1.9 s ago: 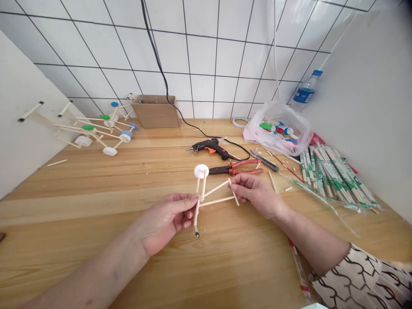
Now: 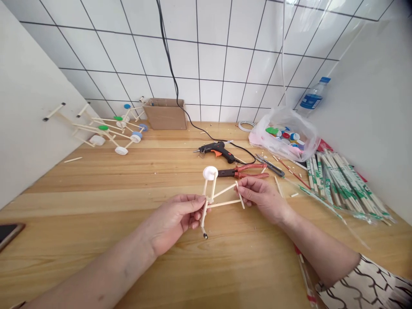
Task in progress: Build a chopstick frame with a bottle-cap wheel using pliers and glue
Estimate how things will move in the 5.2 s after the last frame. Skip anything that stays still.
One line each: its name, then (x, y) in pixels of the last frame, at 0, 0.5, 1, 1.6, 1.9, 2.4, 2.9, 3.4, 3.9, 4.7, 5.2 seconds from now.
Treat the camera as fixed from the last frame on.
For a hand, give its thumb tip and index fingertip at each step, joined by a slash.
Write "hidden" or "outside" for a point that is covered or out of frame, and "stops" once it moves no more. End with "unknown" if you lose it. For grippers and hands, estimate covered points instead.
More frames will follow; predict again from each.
chopstick frame with white bottle-cap wheel: (210, 203) (211, 202) (211, 202) (211, 202) (211, 201) (209, 198) (213, 195) (218, 191) stops
longer cut chopstick piece: (241, 196) (240, 196) (240, 195) (241, 196) (241, 195) (239, 195) (238, 199) (243, 197) (241, 202) (247, 207) (249, 208)
left hand: (211, 201)/(209, 207) (212, 202)/(209, 208) (213, 203)/(208, 208) (214, 202)/(208, 209) (213, 201)/(209, 206) (208, 199)/(205, 204) (213, 195)/(208, 199) (223, 191)/(213, 195) (223, 195)/(210, 199) (221, 189)/(218, 190) (214, 193)/(215, 192)

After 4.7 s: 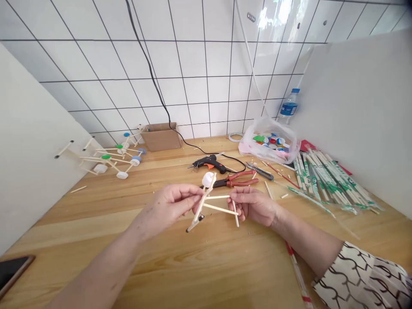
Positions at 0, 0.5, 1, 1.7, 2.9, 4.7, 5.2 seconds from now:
chopstick frame with white bottle-cap wheel: (205, 200) (205, 200) (199, 187) (201, 190) (204, 193) (170, 197) (167, 204)
longer cut chopstick piece: (235, 212) (237, 213) (234, 186) (234, 184) (233, 188) (222, 207) (217, 199)
left hand: (206, 198)/(207, 199) (203, 203)/(205, 202) (205, 191)/(198, 195) (208, 193)/(204, 198) (211, 196)/(208, 205) (173, 197)/(174, 196) (169, 198)/(172, 201)
right hand: (230, 196)/(229, 202) (230, 196)/(228, 199) (234, 191)/(231, 186) (230, 192)/(225, 192) (228, 193)/(225, 195) (238, 200)/(230, 204) (264, 170)/(257, 171)

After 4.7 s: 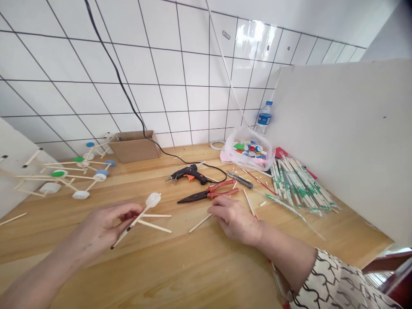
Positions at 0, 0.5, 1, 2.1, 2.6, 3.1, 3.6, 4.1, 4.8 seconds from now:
chopstick frame with white bottle-cap wheel: (140, 219) (138, 227) (138, 226) (138, 226) (138, 226) (138, 226) (138, 226) (138, 226) (144, 224)
longer cut chopstick piece: (201, 223) (196, 215) (196, 215) (196, 215) (196, 215) (196, 215) (196, 215) (196, 215) hidden
shorter cut chopstick piece: hidden hidden hidden (244, 171) (255, 168) (244, 176) (197, 223) (171, 235) (171, 235)
right hand: (218, 213)/(210, 218) (244, 179)/(238, 180) (248, 182)/(241, 183) (247, 180)/(245, 182) (254, 172)/(253, 172) (242, 173)/(244, 174) (202, 221)/(200, 226) (174, 239)/(172, 244) (171, 244)/(171, 228)

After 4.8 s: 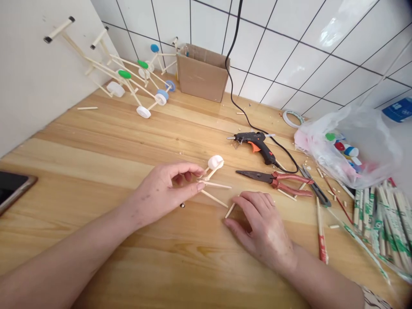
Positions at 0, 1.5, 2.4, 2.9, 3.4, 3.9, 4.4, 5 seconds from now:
chopstick frame with white bottle-cap wheel: (205, 183) (208, 185) (207, 187) (208, 187) (208, 189) (203, 189) (203, 196) (211, 196)
shorter cut chopstick piece: (230, 209) (229, 201) (230, 200) (230, 200) (230, 201) (234, 202) (232, 206) (242, 198)
left hand: (206, 184)/(205, 177) (206, 184)/(209, 185) (206, 186)/(207, 189) (205, 186)/(207, 189) (206, 189)/(206, 192) (201, 188)/(206, 185) (192, 195)/(201, 202) (198, 199)/(210, 208)
right hand: (229, 218)/(232, 203) (234, 213)/(227, 203) (234, 212)/(228, 203) (235, 212)/(228, 203) (235, 213)/(230, 204) (234, 214)/(233, 204) (245, 210)/(240, 209) (257, 200)/(251, 204)

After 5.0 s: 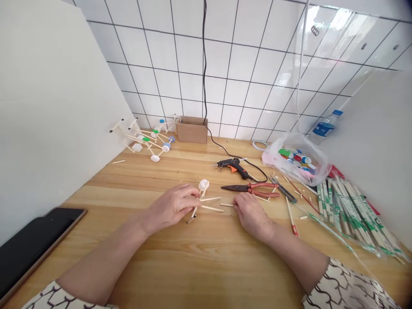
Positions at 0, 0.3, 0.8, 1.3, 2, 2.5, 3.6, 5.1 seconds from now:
shorter cut chopstick piece: (227, 205) (228, 204) (224, 216) stops
left hand: (192, 202)/(201, 209) (192, 199)/(195, 206) (210, 190)/(204, 193) (209, 190)/(206, 192) (210, 189)/(208, 192) (211, 190)/(209, 192) (212, 231)/(219, 226) (209, 248)/(220, 238)
right hand: (237, 204)/(234, 208) (240, 205)/(235, 206) (236, 212)/(230, 217) (232, 208)/(226, 215) (230, 207)/(226, 212) (229, 207)/(225, 213) (232, 207)/(230, 209) (230, 206)/(228, 210)

